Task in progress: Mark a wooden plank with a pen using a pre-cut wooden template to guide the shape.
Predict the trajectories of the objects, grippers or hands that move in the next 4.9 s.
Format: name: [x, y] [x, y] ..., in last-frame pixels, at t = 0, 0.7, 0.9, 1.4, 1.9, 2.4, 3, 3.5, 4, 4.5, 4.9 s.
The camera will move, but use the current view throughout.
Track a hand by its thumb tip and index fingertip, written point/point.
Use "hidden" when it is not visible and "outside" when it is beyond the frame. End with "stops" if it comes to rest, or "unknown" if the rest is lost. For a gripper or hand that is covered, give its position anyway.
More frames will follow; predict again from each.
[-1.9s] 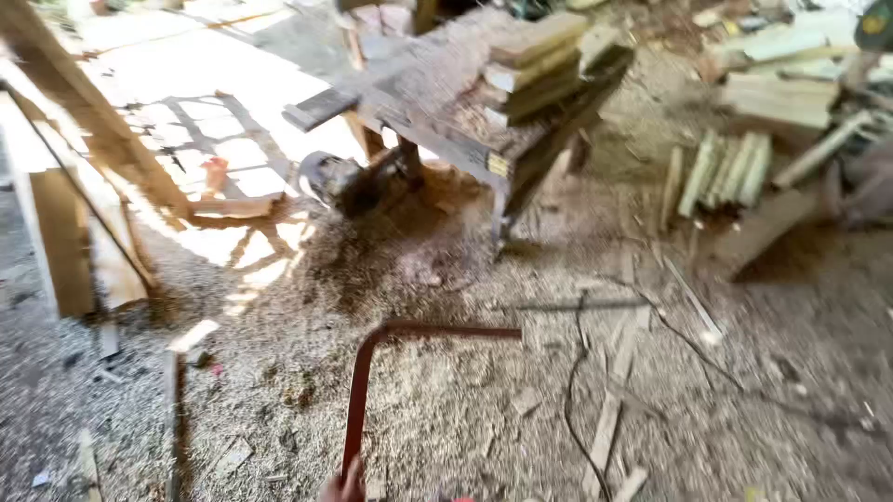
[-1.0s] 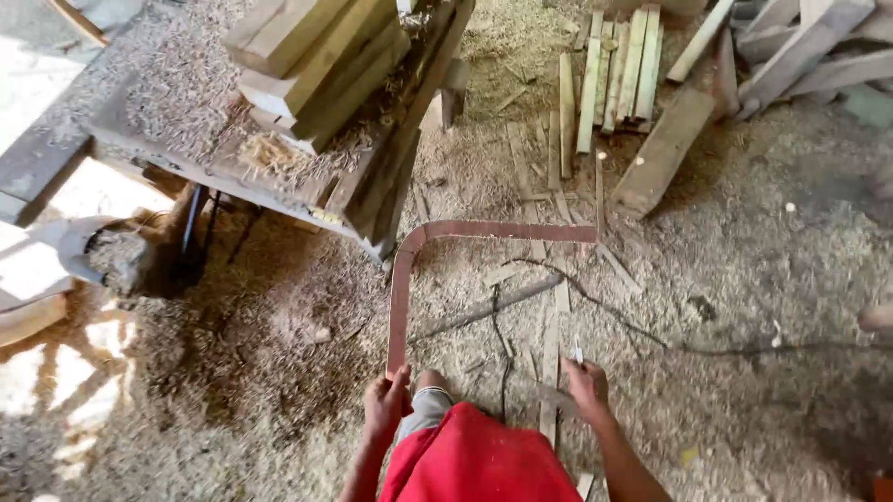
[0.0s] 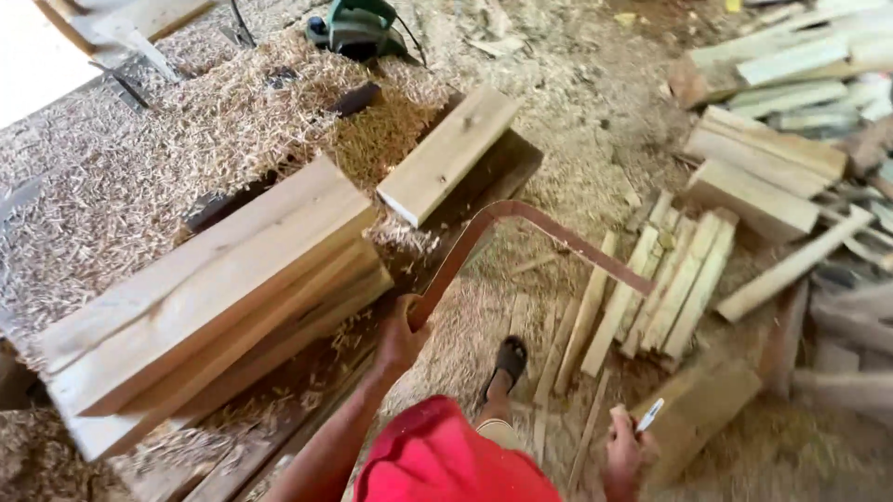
L-shaped brown wooden template: [488, 216] [465, 163] [462, 176] [449, 176] [441, 189] [450, 200] [440, 184] [428, 196] [429, 194] [431, 197] [433, 202]
white pen: [649, 416] [615, 192] [598, 217] [588, 196] [583, 201] [590, 213] [467, 174] [443, 184] stops
left hand: [430, 326]/[417, 304] [422, 245]/[406, 226] [417, 241]/[404, 228] [406, 238]/[394, 225] [399, 241]/[381, 238] [400, 252]/[383, 249] [398, 244]/[381, 241] [399, 248]/[383, 248] [397, 245]/[380, 245] [398, 249]/[385, 248] [387, 267]/[390, 261]
right hand: [619, 413]/[618, 429] [593, 201]/[602, 199] [584, 218]/[598, 223] [580, 207]/[598, 215] [583, 213]/[601, 218] [593, 221]/[611, 224] [468, 180]/[465, 174] [446, 194]/[437, 190] stops

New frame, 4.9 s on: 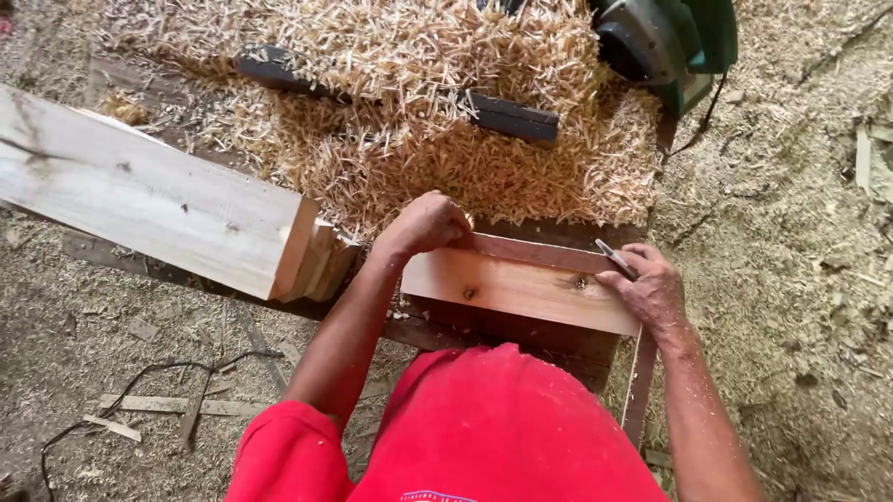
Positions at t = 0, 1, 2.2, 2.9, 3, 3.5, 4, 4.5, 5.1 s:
L-shaped brown wooden template: [579, 261] [611, 278] [612, 278] [612, 277] [610, 279] stops
white pen: [617, 259] [664, 337] [668, 337] [744, 331] [730, 322] [706, 326] [698, 321] stops
right hand: [600, 277]/[613, 256] [644, 334]/[645, 339] [647, 340]/[645, 336] [746, 322]/[709, 320] [725, 309]/[699, 308] [681, 301]/[673, 300] [671, 299]/[663, 298] stops

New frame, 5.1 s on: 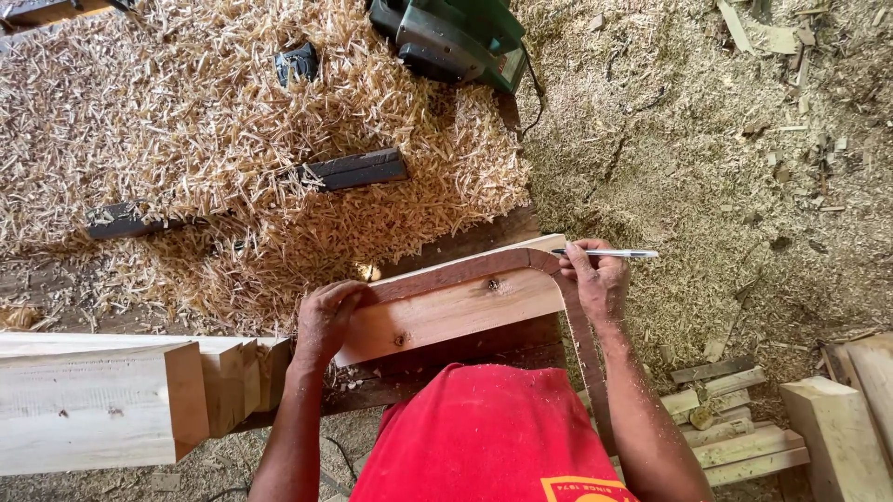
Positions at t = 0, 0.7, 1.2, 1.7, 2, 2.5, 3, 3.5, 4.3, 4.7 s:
white pen: [607, 252] [570, 242] [565, 241] [568, 246] [594, 257] [619, 290] [606, 272] [610, 267] [611, 268] [604, 264]
left hand: [357, 294]/[362, 285] [359, 296]/[364, 287] [365, 300]/[378, 285] [412, 286]/[384, 281] stops
right hand: [572, 246]/[570, 247] [537, 239]/[538, 240] [529, 241]/[532, 243] [534, 244]/[534, 245] [556, 252]/[555, 251] [585, 273]/[584, 270] [572, 259]/[571, 257] stops

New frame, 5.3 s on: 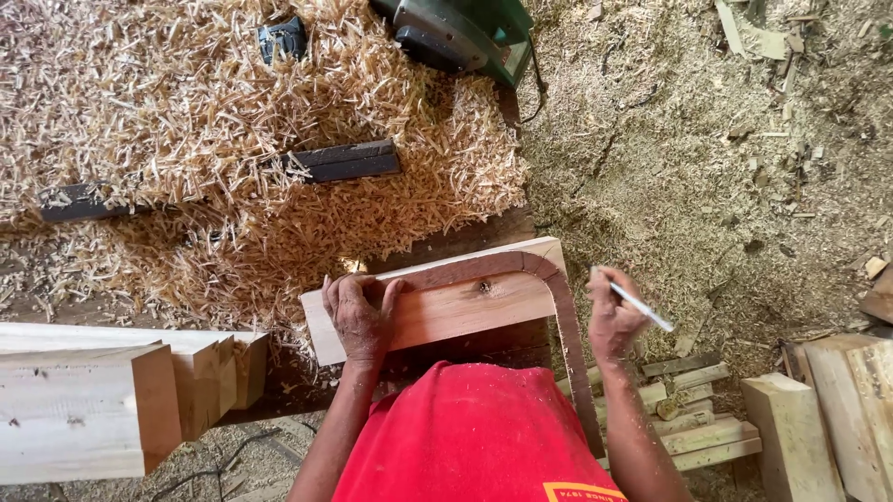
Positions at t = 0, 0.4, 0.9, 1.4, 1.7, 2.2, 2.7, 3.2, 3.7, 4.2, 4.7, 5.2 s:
L-shaped brown wooden template: [511, 262] [490, 265] [514, 261] [524, 272] stops
white pen: [635, 303] [549, 273] [595, 292] [599, 306] [597, 291] [587, 273] stops
left hand: [399, 284]/[370, 280] [397, 282]/[367, 280] [399, 288]/[375, 283] [412, 304]/[391, 284] stops
right hand: [600, 272]/[599, 267] [522, 263]/[517, 260] [575, 300]/[583, 291] [571, 314]/[581, 309] [579, 298]/[582, 288] [573, 287]/[566, 276] stops

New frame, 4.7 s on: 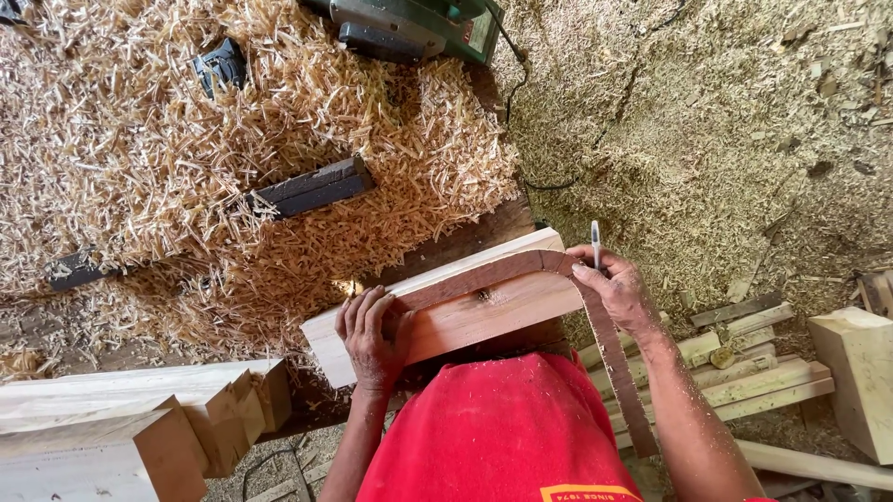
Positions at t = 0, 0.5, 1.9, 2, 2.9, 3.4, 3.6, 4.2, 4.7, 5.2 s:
white pen: [596, 245] [595, 247] [604, 242] [607, 240] [617, 222] [605, 236] [600, 238] [601, 243] [603, 238] [603, 235]
left hand: [412, 313]/[387, 296] [408, 312]/[386, 296] [402, 308]/[385, 288] [399, 310]/[377, 290] [358, 316]/[342, 295] [357, 325]/[342, 304] [357, 325]/[344, 305] [359, 323]/[348, 303] stops
right hand: [575, 270]/[569, 261] [577, 271]/[570, 261] [581, 270]/[578, 255] [579, 269]/[575, 252] [592, 248]/[587, 231] [580, 264]/[578, 249] stops

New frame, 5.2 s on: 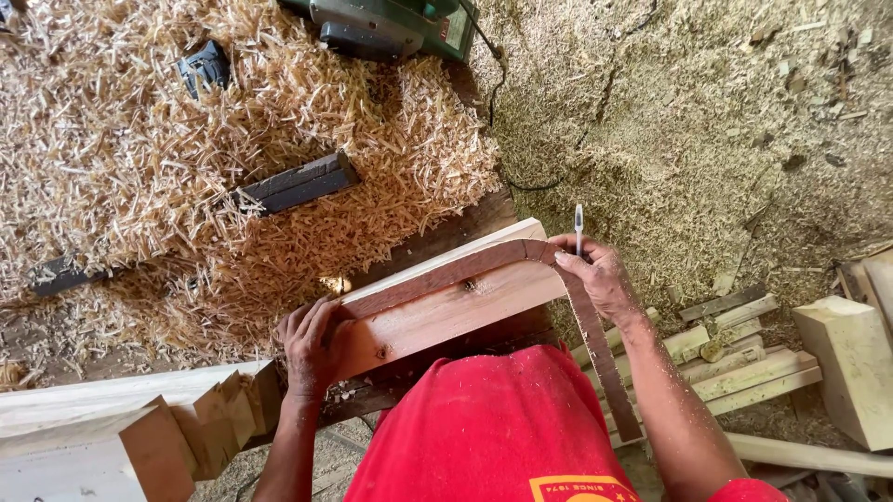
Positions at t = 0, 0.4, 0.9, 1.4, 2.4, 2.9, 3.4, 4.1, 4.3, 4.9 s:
L-shaped brown wooden template: [512, 251] [504, 247] [497, 245] [510, 245] [451, 256] [496, 246] [532, 238] [504, 234] [503, 232] [496, 234]
white pen: [579, 230] [584, 220] [580, 211] [583, 218] [465, 199] [453, 224] [495, 228] [405, 290] [419, 287] [544, 239]
left hand: [347, 322]/[333, 302] [344, 316]/[329, 298] [342, 319]/[327, 302] [349, 318]/[335, 298] [345, 308]/[332, 291] [354, 303]/[351, 294] [389, 287]/[394, 267] [377, 284]/[397, 259] [366, 286]/[394, 261] [362, 288]/[392, 265]
right hand: [557, 259]/[552, 247] [558, 251]/[551, 235] [558, 243]/[553, 226] [563, 248]/[557, 234] [462, 222]/[470, 236] [448, 240]/[462, 240] [468, 236]/[476, 250] [381, 298]/[382, 291] [391, 297]/[391, 289] [502, 245]/[506, 240]

